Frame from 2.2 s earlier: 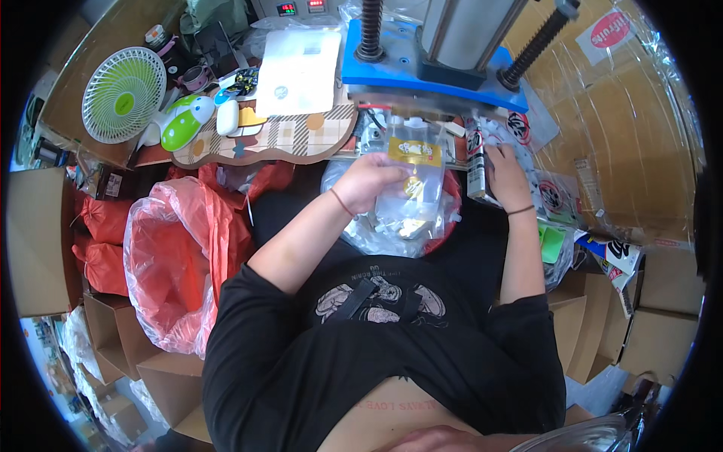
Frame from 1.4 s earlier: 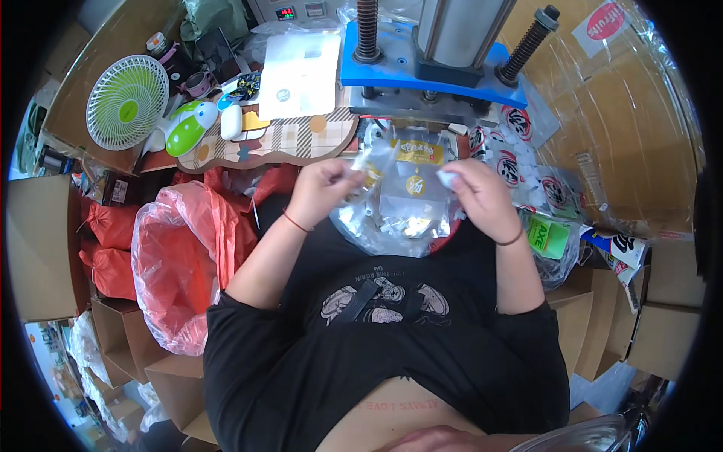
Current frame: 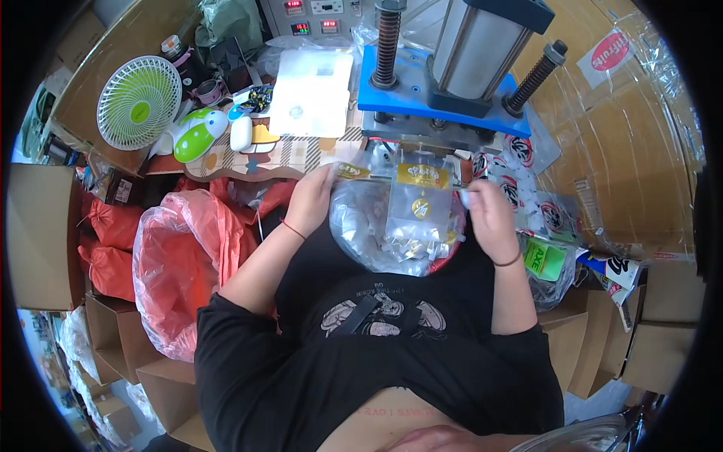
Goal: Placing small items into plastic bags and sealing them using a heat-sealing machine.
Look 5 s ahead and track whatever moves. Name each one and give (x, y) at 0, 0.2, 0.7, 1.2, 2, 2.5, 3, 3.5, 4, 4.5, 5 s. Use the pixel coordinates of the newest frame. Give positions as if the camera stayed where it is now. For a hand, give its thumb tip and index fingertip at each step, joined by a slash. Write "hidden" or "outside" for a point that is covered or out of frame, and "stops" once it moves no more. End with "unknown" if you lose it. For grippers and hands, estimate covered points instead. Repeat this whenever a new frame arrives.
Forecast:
clear pouch with gold label: (350, 173) (392, 200) (425, 232) (421, 194) hidden hidden hidden hidden hidden hidden hidden
clear pouch with gold label: (311, 93) (311, 93) (311, 93) (315, 91) (422, 229) (440, 244) (419, 194) (419, 194) hidden hidden hidden
clear pouch with gold label: hidden hidden hidden hidden (313, 93) (313, 93) (313, 93) (354, 169) (428, 236) (444, 245) (423, 197)
white plastic spout: (464, 198) (428, 189) (435, 183) hidden hidden hidden hidden hidden hidden hidden hidden
white plastic spout: hidden hidden hidden hidden (457, 186) (460, 200) hidden hidden hidden hidden hidden
white plastic spout: hidden hidden hidden hidden hidden hidden hidden (503, 192) (460, 190) (466, 206) hidden
left hand: (340, 181)/(343, 171) (378, 202)/(379, 202) (424, 230)/(431, 229) (331, 130)/(316, 108) (414, 235)/(411, 239) (434, 250)/(437, 252) (357, 139)/(341, 123) (346, 187)/(348, 182) (418, 230)/(421, 232) (434, 239)/(439, 242) (419, 189)/(421, 184)
right hand: (467, 194)/(469, 187) (437, 185)/(436, 182) (496, 184)/(500, 171) (493, 187)/(491, 172) (459, 182)/(462, 175) (486, 191)/(487, 179) (496, 190)/(496, 175) (499, 193)/(508, 184) (461, 187)/(464, 187) (467, 198)/(466, 193) (499, 222)/(504, 211)

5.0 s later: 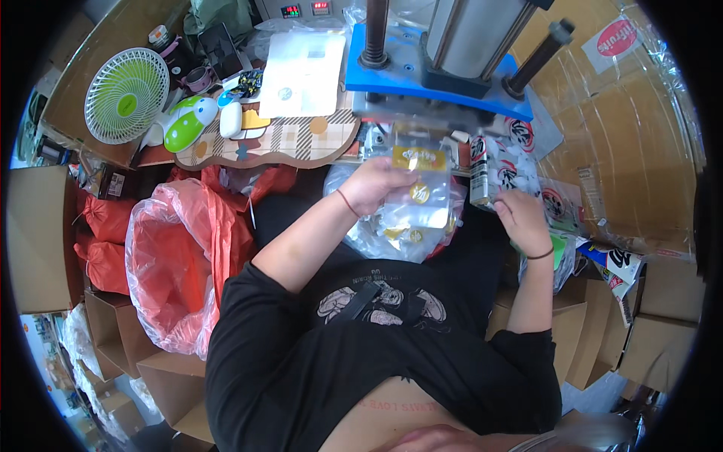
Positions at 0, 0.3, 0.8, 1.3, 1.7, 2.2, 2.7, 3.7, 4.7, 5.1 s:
clear pouch with gold label: (302, 75) (300, 76) (396, 189) (435, 233) (417, 178) (416, 179) hidden hidden hidden hidden
clear pouch with gold label: hidden hidden (302, 75) (302, 75) (302, 75) (325, 141) (411, 214) (429, 210) (417, 183) (416, 183)
clear pouch with gold label: hidden hidden hidden hidden hidden (303, 75) (303, 75) (303, 75) (303, 75) (308, 112)
white plastic spout: hidden (507, 196) (443, 194) (455, 190) hidden hidden hidden hidden hidden hidden
white plastic spout: hidden hidden hidden hidden hidden (518, 193) (432, 168) (448, 169) hidden hidden
left hand: (412, 173)/(415, 167) (320, 118)/(311, 97) (376, 190)/(376, 192) (425, 226)/(432, 225) (411, 169)/(410, 166) (333, 162)/(330, 136) (409, 204)/(410, 209) (427, 217)/(435, 209) (414, 173)/(420, 165) (317, 133)/(311, 109)
right hand: (497, 207)/(502, 195) (501, 205)/(504, 193) (441, 198)/(452, 185) (459, 179)/(462, 174) (485, 197)/(491, 187) (508, 191)/(511, 182) (447, 168)/(444, 166) (487, 172)/(486, 162) (493, 175)/(492, 157) (506, 168)/(506, 158)

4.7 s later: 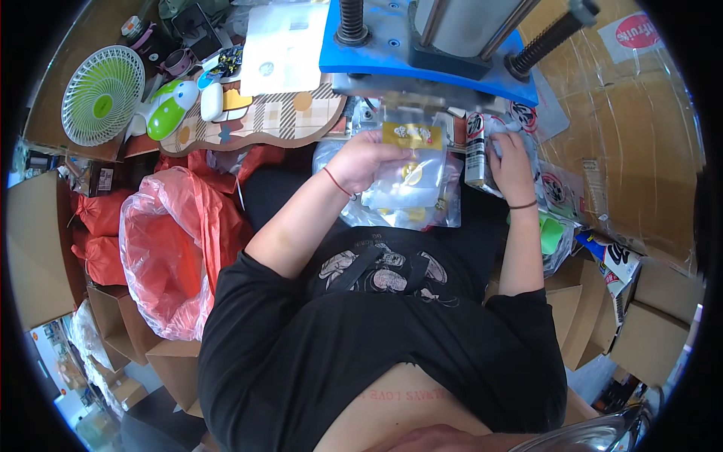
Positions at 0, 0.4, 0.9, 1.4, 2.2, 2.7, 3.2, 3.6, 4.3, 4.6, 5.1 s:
clear pouch with gold label: (282, 50) (292, 87) (390, 169) (413, 171) (411, 160) hidden hidden hidden hidden hidden hidden
clear pouch with gold label: hidden hidden (285, 50) (285, 50) (348, 145) (424, 207) (410, 159) (410, 159) hidden hidden hidden
clear pouch with gold label: hidden hidden hidden hidden (283, 49) (283, 49) (283, 49) (340, 132) (431, 204) (425, 197) (411, 159)
white plastic spout: hidden (507, 138) (431, 138) (422, 115) hidden hidden hidden hidden hidden hidden hidden
white plastic spout: hidden hidden hidden hidden hidden hidden (471, 169) (441, 166) (456, 155) (441, 145) hidden
left hand: (407, 151)/(414, 142) (304, 108)/(296, 83) (383, 176)/(380, 175) (416, 174)/(423, 166) (335, 145)/(337, 139) (418, 203)/(425, 197) (339, 92)/(318, 78) (325, 141)/(325, 132) (416, 184)/(422, 192) (419, 191)/(423, 189) (334, 93)/(315, 76)
right hand: (493, 152)/(493, 133) (507, 148)/(508, 136) (433, 140)/(431, 139) (497, 146)/(495, 129) (462, 155)/(464, 148) (447, 155)/(443, 148) (470, 174)/(468, 161) (445, 162)/(443, 155) (458, 150)/(457, 151) (491, 131)/(492, 118) (493, 155)/(489, 133)

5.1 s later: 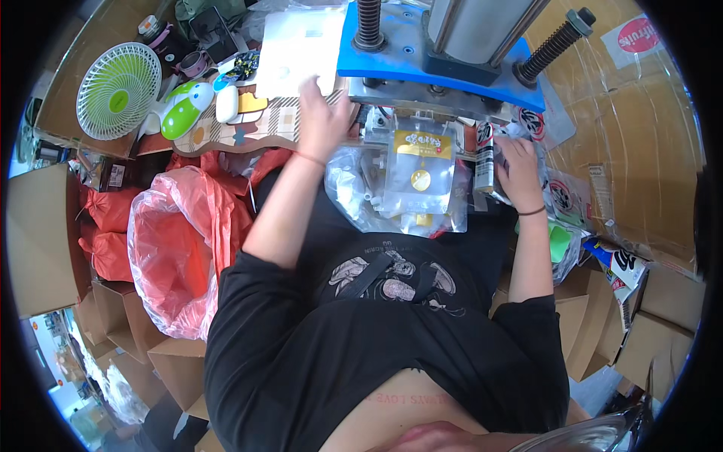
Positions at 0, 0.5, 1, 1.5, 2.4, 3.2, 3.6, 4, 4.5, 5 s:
clear pouch with gold label: (299, 52) (368, 153) (437, 217) (417, 165) hidden hidden hidden hidden hidden hidden
clear pouch with gold label: hidden (302, 55) (302, 55) (302, 55) (319, 116) (404, 192) (426, 201) (441, 228) (418, 161) (421, 166)
clear pouch with gold label: hidden hidden hidden hidden (301, 55) (301, 55) (301, 55) (301, 55) (301, 55) (323, 116)
white plastic spout: hidden (485, 156) (456, 171) hidden hidden hidden hidden hidden hidden hidden
white plastic spout: hidden hidden hidden hidden hidden hidden (506, 172) (468, 192) hidden hidden
left hand: (348, 100)/(330, 83) (352, 159)/(353, 153) (430, 207)/(435, 206) (414, 153)/(418, 145) (306, 150)/(320, 131) (394, 183)/(399, 184) (417, 204)/(415, 207) (435, 222)/(440, 220) (419, 153)/(425, 146) (329, 135)/(327, 107)
right hand: (501, 164)/(498, 142) (490, 154)/(490, 151) (459, 163)/(459, 160) (451, 208)/(463, 184) (509, 193)/(508, 182) (511, 201)/(513, 188) (506, 168)/(506, 160) (468, 183)/(462, 174) (498, 157)/(499, 142) (516, 151)/(516, 144)

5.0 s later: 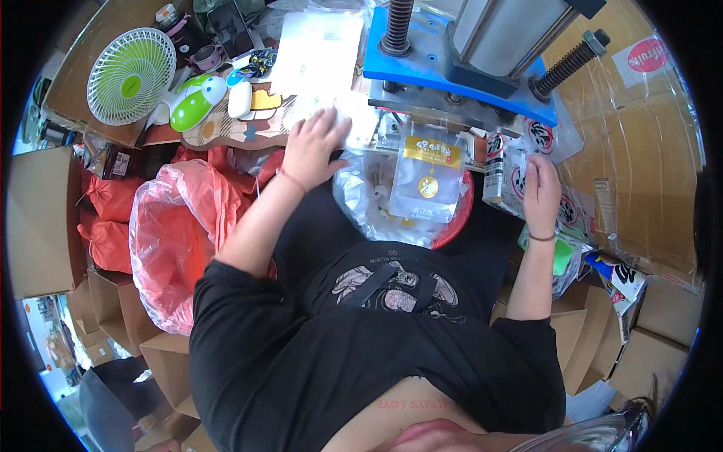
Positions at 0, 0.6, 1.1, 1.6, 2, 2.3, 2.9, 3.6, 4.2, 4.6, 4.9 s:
clear pouch with gold label: (333, 119) (435, 216) (429, 173) (427, 172) hidden hidden hidden hidden hidden hidden hidden
clear pouch with gold label: (317, 52) (317, 52) (317, 52) (338, 138) (422, 207) (436, 207) (427, 168) hidden hidden hidden hidden
clear pouch with gold label: hidden hidden hidden (313, 55) (313, 55) (313, 55) (311, 59) (440, 217) (433, 178) (436, 172) (436, 172)
clear pouch with gold label: hidden hidden hidden hidden hidden hidden hidden (315, 54) (315, 54) (341, 121) (396, 170)
white plastic spout: hidden hidden (520, 160) (504, 175) (447, 159) (454, 160) hidden hidden hidden hidden hidden
white plastic spout: hidden hidden hidden hidden hidden hidden (519, 179) (457, 160) hidden hidden hidden
white plastic spout: hidden hidden hidden hidden hidden hidden hidden hidden (488, 202) (487, 190) (447, 170)
left hand: (337, 138)/(336, 109) (426, 206)/(431, 206) (413, 148)/(415, 145) (350, 157)/(351, 145) (418, 195)/(421, 198) (436, 203)/(442, 202) (335, 105)/(325, 74) (418, 198)/(423, 196) (403, 136)/(395, 130) (346, 140)/(348, 116) (380, 170)/(382, 170)
right hand: (523, 162)/(523, 154) (460, 167)/(456, 158) (520, 160)/(527, 145) (500, 170)/(502, 158) (446, 161)/(446, 153) (498, 167)/(504, 152) (518, 188)/(516, 183) (463, 159)/(460, 152) (489, 194)/(488, 189) (488, 187)/(489, 185) (451, 169)/(451, 168)

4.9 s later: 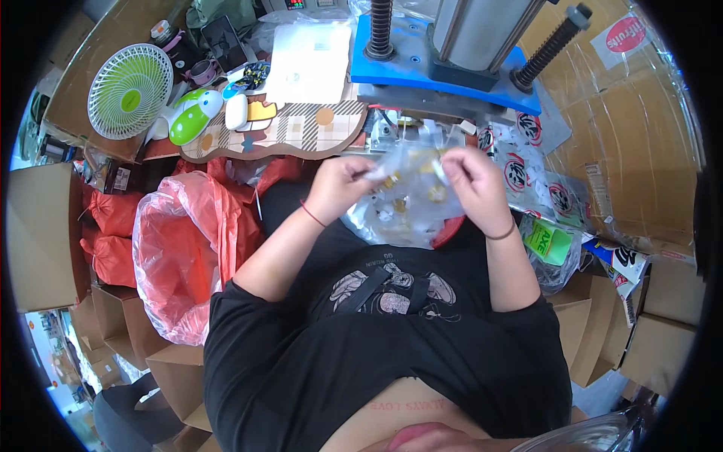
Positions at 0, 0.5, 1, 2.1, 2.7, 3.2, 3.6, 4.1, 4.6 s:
clear pouch with gold label: (392, 172) (434, 211) (431, 174) (424, 197) hidden hidden hidden hidden hidden
clear pouch with gold label: (308, 62) (308, 62) (308, 62) (298, 94) (418, 186) (430, 197) (423, 172) (423, 172) hidden
clear pouch with gold label: hidden hidden hidden hidden (305, 90) (305, 90) (305, 90) (376, 157) (438, 210)
white plastic spout: (442, 171) (453, 163) (434, 130) (434, 169) hidden hidden hidden hidden hidden
white plastic spout: hidden hidden hidden hidden (450, 154) (437, 145) hidden hidden hidden
white plastic spout: hidden hidden hidden hidden hidden hidden (485, 187) (443, 172) (455, 161)
left hand: (377, 173)/(379, 174) (431, 208)/(435, 214) (431, 181)/(437, 178) (334, 102)/(306, 73) (400, 189)/(400, 190) (428, 199)/(434, 193) (367, 128)/(346, 111) (367, 164)/(366, 163) (433, 214)/(437, 214)
right hand: (444, 166)/(444, 166) (459, 161)/(460, 160) (500, 154)/(501, 137) (510, 160)/(508, 148) (451, 157)/(453, 154) (498, 156)/(493, 161) (486, 173)/(485, 170) (452, 168)/(448, 160) (475, 162)/(471, 145)

